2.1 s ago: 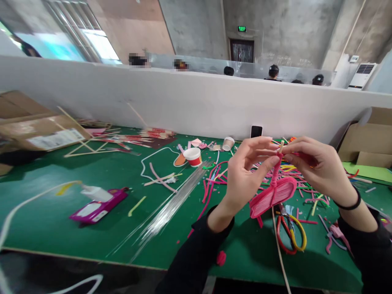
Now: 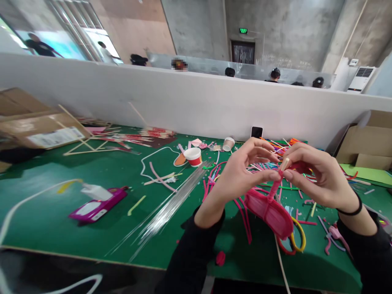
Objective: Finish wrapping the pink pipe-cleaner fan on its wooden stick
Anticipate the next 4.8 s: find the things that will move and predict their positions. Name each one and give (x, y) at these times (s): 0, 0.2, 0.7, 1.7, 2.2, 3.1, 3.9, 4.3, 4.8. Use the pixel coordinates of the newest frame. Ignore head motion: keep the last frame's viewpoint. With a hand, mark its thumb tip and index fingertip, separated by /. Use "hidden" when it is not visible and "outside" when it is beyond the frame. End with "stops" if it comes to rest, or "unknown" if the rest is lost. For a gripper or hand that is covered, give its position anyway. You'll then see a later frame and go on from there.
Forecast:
pink pipe-cleaner fan on wooden stick: (271, 208) (271, 210) (266, 205) (276, 204) (278, 200) (276, 198) stops
long pink pipe cleaner: hidden hidden (295, 163) hidden hidden (312, 173) (312, 170) (310, 165) (307, 160)
left hand: (286, 182)/(273, 153) (287, 179)/(275, 151) (286, 172)/(270, 147) (289, 184)/(280, 156) (279, 170)/(273, 152) (290, 164)/(278, 140) (291, 157)/(276, 136) (291, 156)/(283, 149) (290, 152)/(278, 146)
right hand: (283, 172)/(282, 174) (280, 169)/(282, 172) (277, 166)/(279, 168) (281, 193)/(286, 186) (277, 174)/(284, 167) (292, 166)/(288, 168) (293, 162)/(287, 163) (293, 161)/(286, 161) (289, 154)/(289, 156)

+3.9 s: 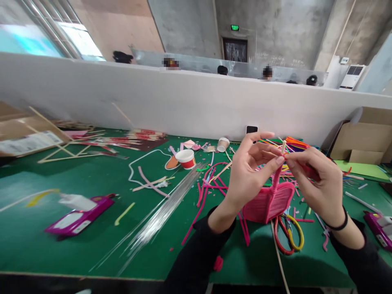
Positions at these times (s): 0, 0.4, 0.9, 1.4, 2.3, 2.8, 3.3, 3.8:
pink pipe-cleaner fan on wooden stick: (270, 198) (270, 198) (271, 197) (277, 196) (282, 198) (283, 201) (283, 201) (267, 202)
long pink pipe cleaner: (308, 170) (306, 165) (303, 159) (303, 158) (306, 159) (329, 162) (359, 165) outside
left hand: (287, 157)/(271, 136) (286, 156)/(278, 149) (286, 152)/(273, 146) (291, 161)/(276, 144) (292, 166)/(275, 148) (297, 172)/(273, 158) (295, 165)/(275, 154) (286, 152)/(259, 143)
right hand: (289, 162)/(282, 163) (288, 161)/(282, 161) (285, 154)/(285, 156) (286, 159)/(283, 158) (288, 160)/(287, 160) (291, 165)/(291, 166) unknown

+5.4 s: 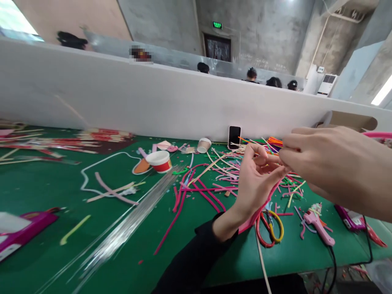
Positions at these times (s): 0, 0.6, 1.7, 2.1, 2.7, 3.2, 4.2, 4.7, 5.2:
pink pipe-cleaner fan on wooden stick: (256, 216) (261, 204) (252, 202) (251, 207) (258, 209) (261, 207) (251, 221) (259, 219) (253, 209)
long pink pipe cleaner: (375, 135) (354, 178) (348, 179) (355, 171) (290, 163) (291, 191) (301, 174) (293, 144) (355, 168)
left hand: (295, 165)/(263, 160) (278, 155)/(259, 149) (274, 167)/(256, 151) (272, 163)/(262, 151) (278, 167)/(267, 153) (286, 172)/(270, 160) (282, 173)/(275, 162) (295, 186)/(272, 164) (275, 160)/(254, 149)
right hand: (275, 161)/(300, 179) (283, 155)/(282, 157) (281, 172)/(277, 174) (280, 155)/(278, 162) (283, 164)/(288, 171) (279, 181)/(276, 191) (289, 171)/(288, 178) (282, 158)/(285, 166) (262, 168)/(270, 175)

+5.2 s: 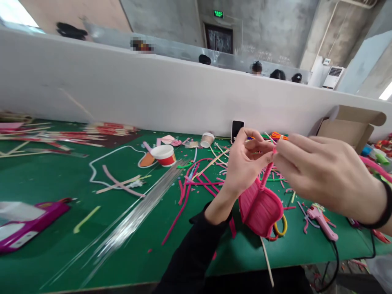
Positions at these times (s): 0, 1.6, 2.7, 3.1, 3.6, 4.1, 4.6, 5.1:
pink pipe-cleaner fan on wooden stick: (260, 204) (252, 209) (254, 214) (257, 214) (266, 221) (253, 210) (254, 208) (271, 154)
long pink pipe cleaner: (372, 165) (361, 126) (381, 115) (376, 134) (311, 141) (383, 143) (304, 144) (295, 146)
left hand: (282, 155)/(260, 143) (282, 150)/(258, 145) (290, 157)/(262, 150) (289, 157)/(264, 153) (308, 180)/(281, 165) (284, 152)/(260, 149) (280, 149)/(261, 148) (279, 149)/(265, 145)
right hand: (269, 164)/(277, 171) (288, 145)/(290, 154) (291, 154)/(301, 167) (298, 159)/(299, 166) (292, 167)/(302, 163) (273, 148)/(284, 162) (291, 143)/(293, 151) (288, 148)/(288, 154)

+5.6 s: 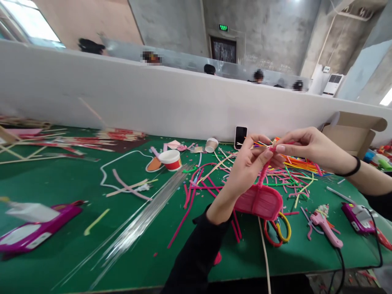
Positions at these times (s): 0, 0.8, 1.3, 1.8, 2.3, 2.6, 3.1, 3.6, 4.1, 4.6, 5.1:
pink pipe-cleaner fan on wooden stick: (259, 197) (248, 190) (259, 190) (257, 194) (243, 199) (251, 202) (251, 193) (250, 196) (260, 183) (254, 199) (260, 195)
long pink pipe cleaner: (290, 145) (270, 136) (275, 141) (275, 140) (294, 153) (279, 144) (276, 143) (274, 141) (273, 143) (271, 141) (277, 140)
left hand: (277, 148)/(268, 143) (264, 148)/(253, 141) (269, 150)/(259, 134) (269, 148)/(255, 134) (271, 146)/(256, 137) (269, 151)/(259, 139) (276, 151)/(262, 134) (272, 154)/(261, 143) (272, 150)/(260, 132) (272, 153)/(259, 131) (275, 157)/(265, 133)
right hand: (274, 150)/(272, 155) (261, 139)/(261, 140) (264, 140)/(267, 144) (277, 138)/(270, 138) (270, 136)/(273, 142) (271, 140)/(267, 141) (267, 139)/(271, 143) (268, 140)/(267, 142) (260, 138)/(270, 141) (267, 141)/(263, 143) (263, 141)/(271, 143)

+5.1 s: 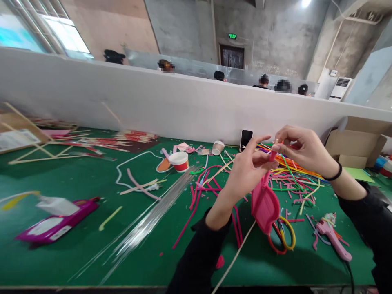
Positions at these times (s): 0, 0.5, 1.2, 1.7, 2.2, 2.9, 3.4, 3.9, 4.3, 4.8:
pink pipe-cleaner fan on wooden stick: (265, 202) (263, 200) (266, 192) (263, 197) (254, 195) (256, 196) (252, 193) (260, 200) (258, 196) (258, 194)
long pink pipe cleaner: (283, 146) (279, 149) (287, 143) (275, 142) (270, 147) (268, 145) (268, 147) (269, 146) (276, 142) (273, 141)
left hand: (280, 163)/(271, 139) (277, 166)/(266, 130) (273, 157)/(258, 125) (276, 156)/(256, 128) (274, 157)/(258, 138) (268, 151)/(254, 134) (273, 154)/(260, 141) (273, 157)/(259, 133) (273, 154)/(257, 137) (276, 155)/(260, 134)
right hand: (269, 147)/(276, 149) (273, 150)/(267, 152) (267, 145)/(267, 148) (259, 145)/(266, 145) (256, 147)/(260, 148) (259, 142)/(257, 144) (255, 142)/(265, 145) (260, 144)/(263, 146) (259, 144)/(260, 145) (260, 147)/(265, 145)

